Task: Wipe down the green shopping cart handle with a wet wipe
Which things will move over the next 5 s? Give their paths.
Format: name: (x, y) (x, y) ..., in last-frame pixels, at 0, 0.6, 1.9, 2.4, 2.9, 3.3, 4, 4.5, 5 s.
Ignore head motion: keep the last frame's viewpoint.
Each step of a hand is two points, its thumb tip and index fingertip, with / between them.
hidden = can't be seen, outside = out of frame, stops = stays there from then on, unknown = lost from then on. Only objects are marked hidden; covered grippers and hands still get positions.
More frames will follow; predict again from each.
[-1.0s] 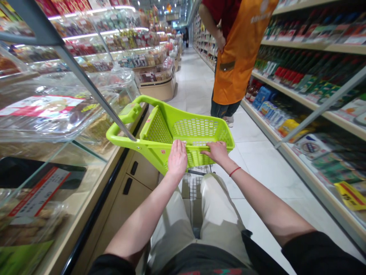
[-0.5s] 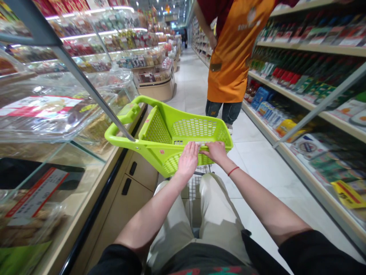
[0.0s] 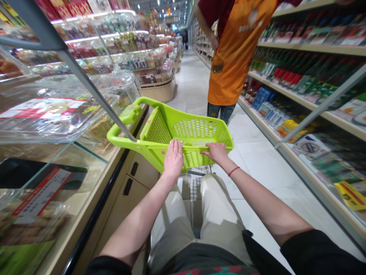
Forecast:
white wet wipe: (180, 143) (203, 145) (191, 144) (198, 145) (206, 145) (183, 144) (198, 145) (193, 145) (211, 145)
left hand: (177, 153)/(179, 142) (198, 155)/(202, 145) (186, 156)/(193, 144) (196, 156)/(200, 145) (202, 155)/(207, 145) (179, 153)/(182, 142) (194, 156)/(199, 146) (190, 155)/(193, 144) (208, 156)/(211, 147)
right hand: (200, 151)/(206, 148) (203, 152)/(207, 148) (209, 151)/(216, 148) stops

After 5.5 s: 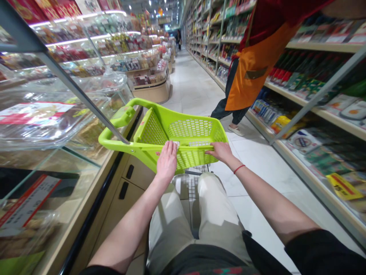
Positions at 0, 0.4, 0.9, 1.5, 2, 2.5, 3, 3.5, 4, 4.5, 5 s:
white wet wipe: (176, 144) (198, 145) (184, 145) (193, 145) (193, 145) (162, 143) (198, 145) (181, 145) (174, 145) (202, 145) (188, 145)
left hand: (171, 155)/(175, 144) (196, 155)/(199, 145) (178, 157)/(184, 146) (190, 155)/(193, 145) (189, 157)/(194, 146) (158, 156)/(162, 142) (196, 156)/(198, 145) (175, 155)/(179, 144) (179, 155)/(181, 144) (199, 156)/(203, 146) (186, 156)/(189, 145)

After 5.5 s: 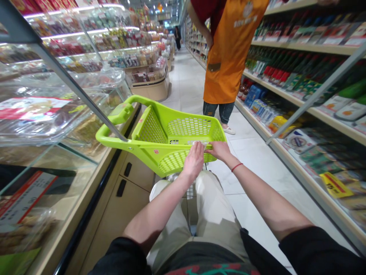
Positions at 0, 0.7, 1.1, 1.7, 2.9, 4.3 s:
white wet wipe: (202, 144) (154, 140) (187, 142) (150, 139) (144, 138) (148, 140)
left hand: (198, 155)/(203, 145) (151, 151)/(153, 138) (185, 153)/(188, 143) (147, 150)/(149, 137) (141, 150)/(142, 137) (147, 152)/(148, 138)
right hand: (203, 149)/(209, 146) (202, 149)/(208, 147) (203, 150)/(208, 146) (199, 151)/(200, 147) stops

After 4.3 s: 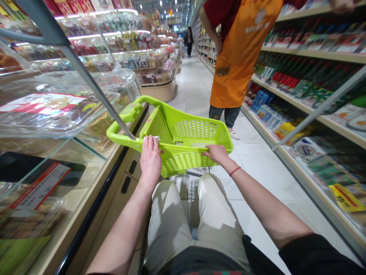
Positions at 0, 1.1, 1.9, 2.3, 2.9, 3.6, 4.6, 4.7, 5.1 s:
white wet wipe: (156, 139) (188, 144) (189, 145) (204, 146) (193, 144) (174, 143) (181, 145) (171, 143) (192, 145)
left hand: (154, 150)/(156, 137) (187, 153)/(191, 144) (186, 155)/(190, 145) (200, 157)/(205, 147) (191, 155)/(194, 145) (170, 153)/(175, 142) (173, 156)/(180, 145) (165, 155)/(172, 142) (190, 155)/(193, 145)

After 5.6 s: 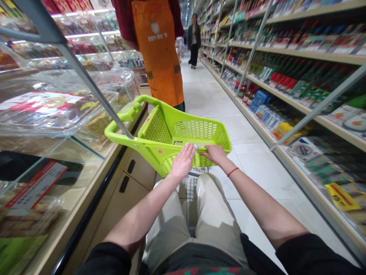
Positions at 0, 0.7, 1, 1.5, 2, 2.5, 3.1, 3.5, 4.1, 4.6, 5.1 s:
white wet wipe: (194, 147) (194, 146) (199, 147) (157, 140) (186, 145) (153, 138) (192, 145) (174, 143) (204, 146) (177, 143) (204, 146)
left hand: (189, 158)/(195, 148) (192, 155)/(195, 146) (194, 157)/(199, 148) (152, 150)/(156, 138) (183, 155)/(187, 145) (148, 148)/(151, 136) (189, 155)/(193, 145) (169, 153)/(174, 141) (200, 156)/(205, 147) (173, 153)/(178, 142) (202, 156)/(206, 147)

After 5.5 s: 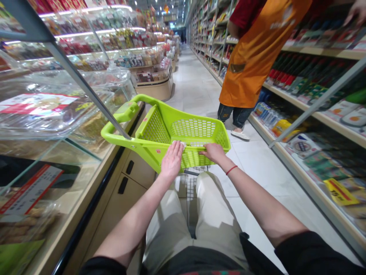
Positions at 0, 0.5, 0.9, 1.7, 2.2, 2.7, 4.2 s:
white wet wipe: (182, 144) (194, 144) (200, 145) (189, 144) (180, 144) (196, 144) (189, 144)
left hand: (177, 155)/(183, 144) (192, 154)/(195, 144) (195, 157)/(200, 146) (187, 154)/(190, 144) (174, 154)/(181, 143) (193, 154)/(197, 144) (184, 154)/(189, 143)
right hand: (199, 152)/(204, 151) (199, 151)/(204, 150) (200, 151)/(205, 151) (198, 151)/(204, 150) (199, 152)/(204, 151) (200, 151)/(204, 150) (218, 152)/(216, 148)

